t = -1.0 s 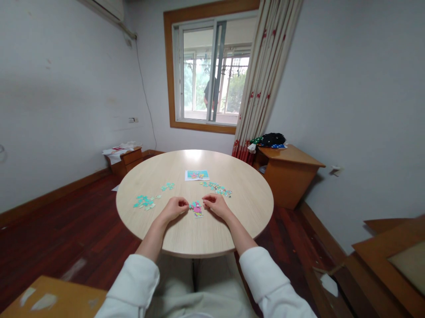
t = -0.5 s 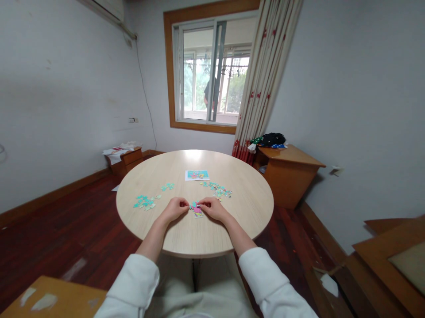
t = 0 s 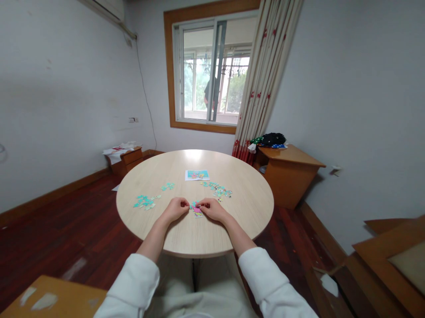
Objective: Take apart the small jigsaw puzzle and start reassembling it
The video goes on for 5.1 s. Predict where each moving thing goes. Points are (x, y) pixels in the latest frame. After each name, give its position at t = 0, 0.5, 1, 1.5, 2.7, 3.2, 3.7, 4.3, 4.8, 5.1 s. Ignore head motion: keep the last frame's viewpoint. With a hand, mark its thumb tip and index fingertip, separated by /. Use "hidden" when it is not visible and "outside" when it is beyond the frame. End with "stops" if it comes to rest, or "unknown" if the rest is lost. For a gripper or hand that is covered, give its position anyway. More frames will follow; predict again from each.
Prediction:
right hand: (200, 208)/(194, 207) (199, 209)/(193, 207) (200, 210)/(194, 208) (200, 210)/(194, 208) (200, 208)/(194, 205) (203, 204)/(197, 200) (224, 191)/(220, 190) (233, 192)/(228, 188) (225, 194)/(222, 190) (222, 196)/(217, 193)

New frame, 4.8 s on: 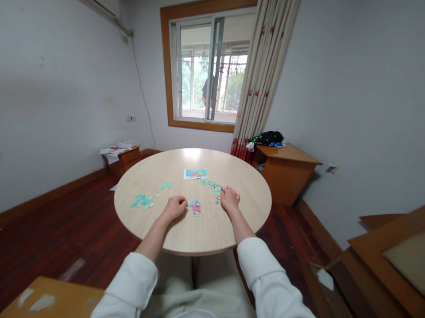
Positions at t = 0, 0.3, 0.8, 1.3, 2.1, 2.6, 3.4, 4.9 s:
right hand: (224, 192)/(221, 188) (221, 194)/(216, 191) (237, 193)/(235, 185) (225, 192)/(222, 192) (224, 191)/(225, 191) (223, 192)/(224, 190) (228, 189)/(224, 186) (233, 188)/(228, 185)

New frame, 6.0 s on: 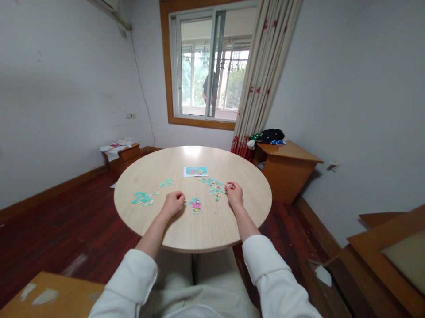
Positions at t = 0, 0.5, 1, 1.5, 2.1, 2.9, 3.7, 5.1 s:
pink partly assembled puzzle section: (196, 205) (196, 205) (196, 205) (196, 205) (195, 203) (191, 196) stops
small multicolored puzzle piece: (228, 185) (226, 185) (226, 185) (224, 185) (218, 187) (221, 185) (216, 187) (202, 193)
left hand: (183, 198)/(185, 202) (182, 197)/(185, 202) (183, 197)/(185, 202) (186, 200)/(188, 202) (196, 210)/(198, 202) (191, 203)/(193, 201) (181, 186)/(181, 189) (190, 193)/(195, 191)

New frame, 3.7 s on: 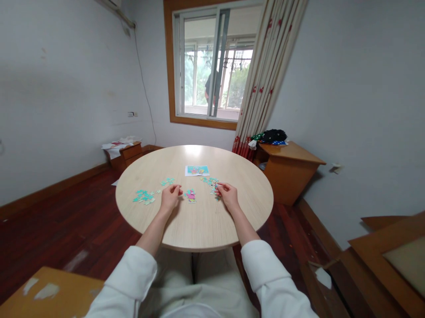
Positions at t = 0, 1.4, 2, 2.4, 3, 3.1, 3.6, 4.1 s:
small multicolored puzzle piece: (216, 186) (203, 192) (199, 195) stops
left hand: (181, 185)/(182, 188) (190, 192)/(196, 191) (193, 196)/(198, 195) (190, 194)/(193, 192) (175, 188)/(174, 187) stops
right hand: (215, 186)/(217, 185) (202, 193)/(202, 191) (200, 196)/(200, 196) stops

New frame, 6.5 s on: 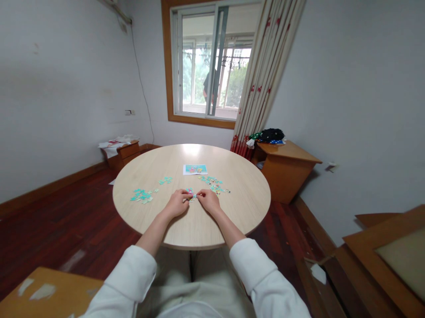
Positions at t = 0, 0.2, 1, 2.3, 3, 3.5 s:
left hand: (186, 201)/(193, 197) (187, 201)/(194, 197) (187, 202)/(194, 198) (184, 199)/(190, 193) (177, 194)/(181, 193) (177, 194)/(180, 194)

